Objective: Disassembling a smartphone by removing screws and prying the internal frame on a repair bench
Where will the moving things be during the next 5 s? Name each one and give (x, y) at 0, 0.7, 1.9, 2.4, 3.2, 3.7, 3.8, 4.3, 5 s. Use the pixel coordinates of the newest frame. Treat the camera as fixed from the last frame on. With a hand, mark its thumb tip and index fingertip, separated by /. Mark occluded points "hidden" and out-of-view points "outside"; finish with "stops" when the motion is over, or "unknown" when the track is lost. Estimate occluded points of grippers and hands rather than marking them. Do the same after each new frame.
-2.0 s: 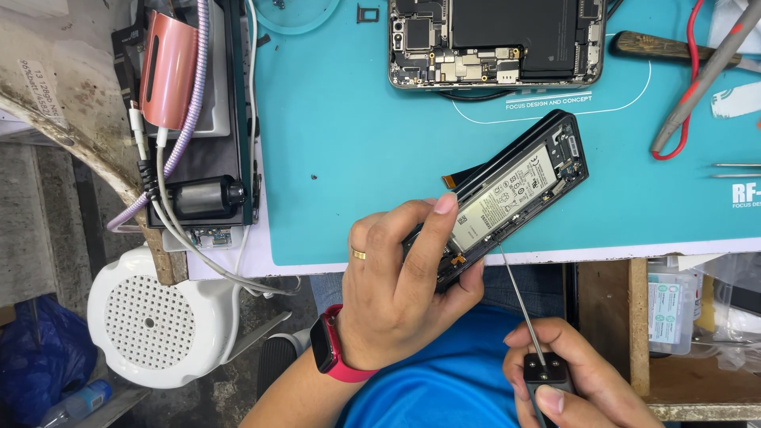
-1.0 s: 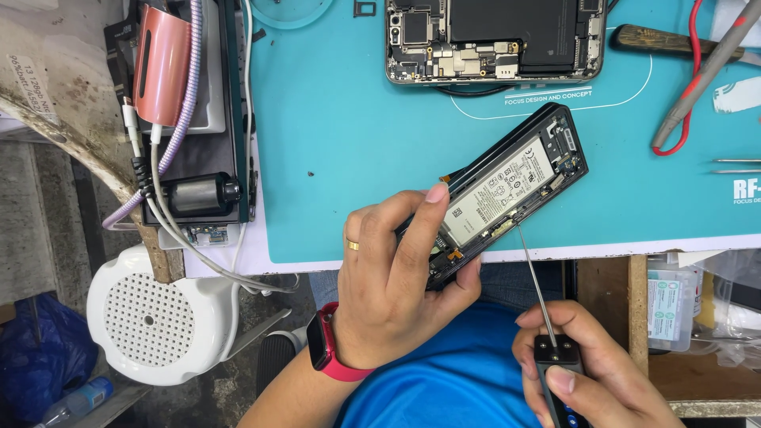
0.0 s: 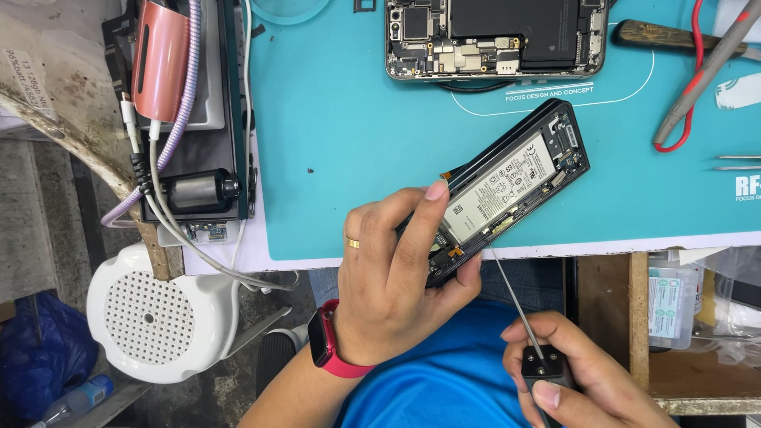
black electric rotary tool with long metal shaft: (543, 363) (631, 357) (611, 359) (611, 358) (625, 385) (630, 396) (654, 377) (583, 357) (557, 351)
left hand: (474, 241)/(437, 189) (469, 256)/(450, 188) (466, 247)/(500, 231) (466, 244)/(506, 214) (503, 418)/(465, 415) (458, 376)/(433, 375) (473, 384)/(438, 386) (475, 246)/(443, 162) (473, 245)/(437, 172)
right hand: (536, 389)/(504, 343) (634, 389)/(587, 328) (606, 383)/(568, 330) (606, 383)/(567, 331) unknown

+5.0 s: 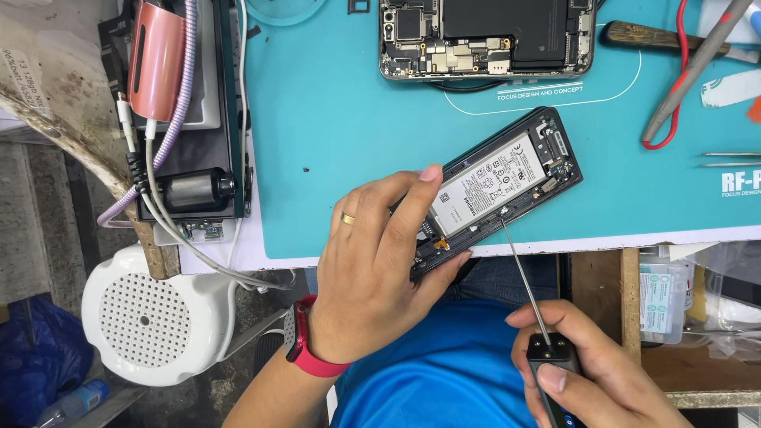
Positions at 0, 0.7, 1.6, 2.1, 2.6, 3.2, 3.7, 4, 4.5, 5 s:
opened black smartphone with white battery: (476, 193) (477, 193) (480, 187) (482, 188) (482, 188) (482, 188) (482, 188) (482, 188) (499, 199) (503, 207)
black electric rotary tool with long metal shaft: (551, 348) (544, 350) (582, 348) (602, 410) (636, 409) (672, 358) (671, 357) (666, 359) (579, 370) (560, 365)
left hand: (466, 244)/(431, 173) (467, 245)/(433, 177) (467, 245)/(445, 177) (488, 332)/(482, 343) (480, 381)/(462, 364) (523, 271)/(550, 226) (517, 290)/(553, 259) (501, 275)/(527, 236) (476, 245)/(466, 193) (473, 246)/(471, 208)
right hand: (539, 366)/(506, 323) (536, 370)/(506, 326) (571, 373)/(540, 324) outside/(547, 386) (633, 395)/(637, 397) (653, 387)/(626, 327) (653, 387)/(625, 326) (645, 390)/(619, 327) (567, 394)/(537, 353) (543, 386)/(519, 344)

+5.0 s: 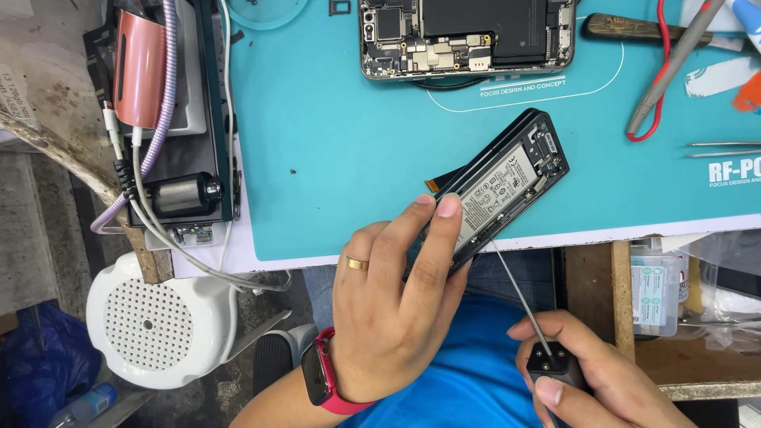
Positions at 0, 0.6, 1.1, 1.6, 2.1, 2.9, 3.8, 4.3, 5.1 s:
opened black smartphone with white battery: (483, 202) (495, 207) (477, 197) (463, 194) (457, 192) (460, 189) (460, 187) (460, 183) (458, 181)
black electric rotary tool with long metal shaft: (552, 359) (550, 362) (562, 352) (566, 341) (550, 335) (553, 335) (565, 334) (563, 367) (540, 408)
left hand: (456, 242)/(450, 204) (442, 254)/(472, 227) (455, 244)/(442, 199) (426, 223)/(435, 179) (434, 230)/(434, 169) (434, 231)/(434, 166) (435, 233)/(434, 163) (436, 242)/(439, 168) (462, 392)/(434, 389)
right hand: (534, 380)/(512, 339) (541, 380)/(514, 346) (556, 378)/(524, 335) (554, 360)/(528, 317) (538, 354)/(513, 311) (537, 353)/(514, 312) (552, 354)/(528, 310) (549, 393)/(522, 345) unknown

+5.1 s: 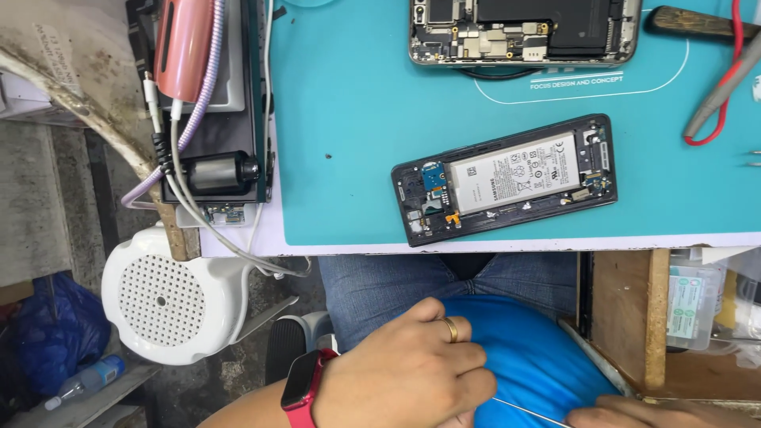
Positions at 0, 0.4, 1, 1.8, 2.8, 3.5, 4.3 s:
opened black smartphone with white battery: (504, 180) (504, 180) (504, 180) (505, 205) stops
black electric rotary tool with long metal shaft: (551, 415) (540, 426) (647, 374) (729, 328) (736, 334) (730, 317) (725, 313)
left hand: (487, 397)/(458, 392) (446, 357)/(426, 353) (478, 299)/(480, 245) (455, 235)/(481, 158) (456, 227)/(481, 159) (456, 225)/(481, 161) (451, 230)/(478, 161)

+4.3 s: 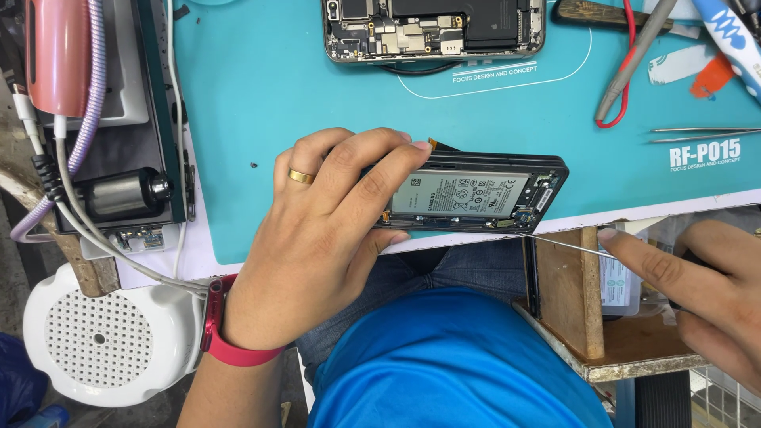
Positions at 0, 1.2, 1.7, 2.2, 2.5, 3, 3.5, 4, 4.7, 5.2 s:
opened black smartphone with white battery: (453, 193) (452, 192) (451, 192) (450, 189) (449, 189) (450, 188) (450, 186) (449, 184) (438, 177) (438, 177)
black electric rotary tool with long metal shaft: (660, 275) (647, 269) (640, 268) (636, 267) (632, 266) (621, 263) (612, 261) (602, 258) (592, 365) (584, 387)
left hand: (403, 223)/(420, 150) (404, 221)/(418, 148) (401, 223)/(416, 148) (396, 227)/(412, 147) (394, 229)/(410, 146) (395, 228)/(411, 145) (395, 230)/(408, 142) (401, 231)/(407, 138) (436, 272)/(439, 204) (460, 351)/(436, 369)
right hand: (692, 289)/(610, 219) (672, 292)/(587, 220) (663, 292)/(581, 218) (657, 287)/(578, 216) (652, 287)/(577, 216) (633, 285)/(572, 216) (628, 277)/(567, 212) (618, 277)/(560, 216) (582, 390)/(550, 332) outside/(545, 371)

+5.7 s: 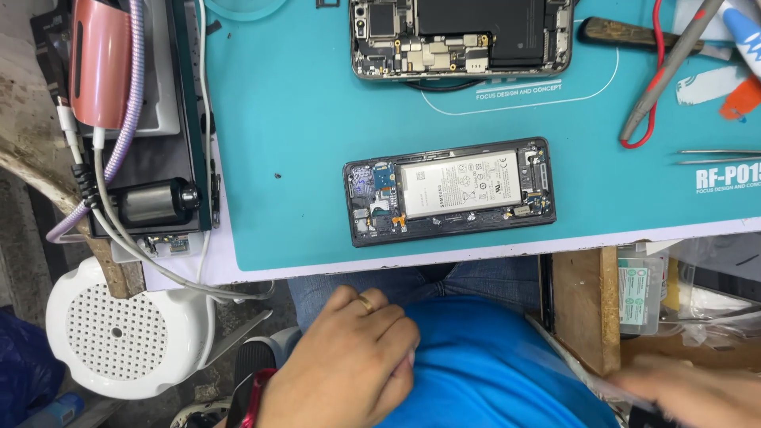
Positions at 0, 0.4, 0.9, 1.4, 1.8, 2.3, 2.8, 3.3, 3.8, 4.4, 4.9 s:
black electric rotary tool with long metal shaft: (633, 407) (599, 380) (539, 384) (488, 387) (486, 376) (489, 370) (513, 366) (516, 364) (515, 360) (517, 357) (524, 355)
left hand: (414, 356)/(399, 358) (489, 401)/(496, 374) (436, 250)/(396, 151) (437, 256)/(394, 172) stops
right hand: (629, 388)/(599, 386) (617, 399)/(551, 367) unknown

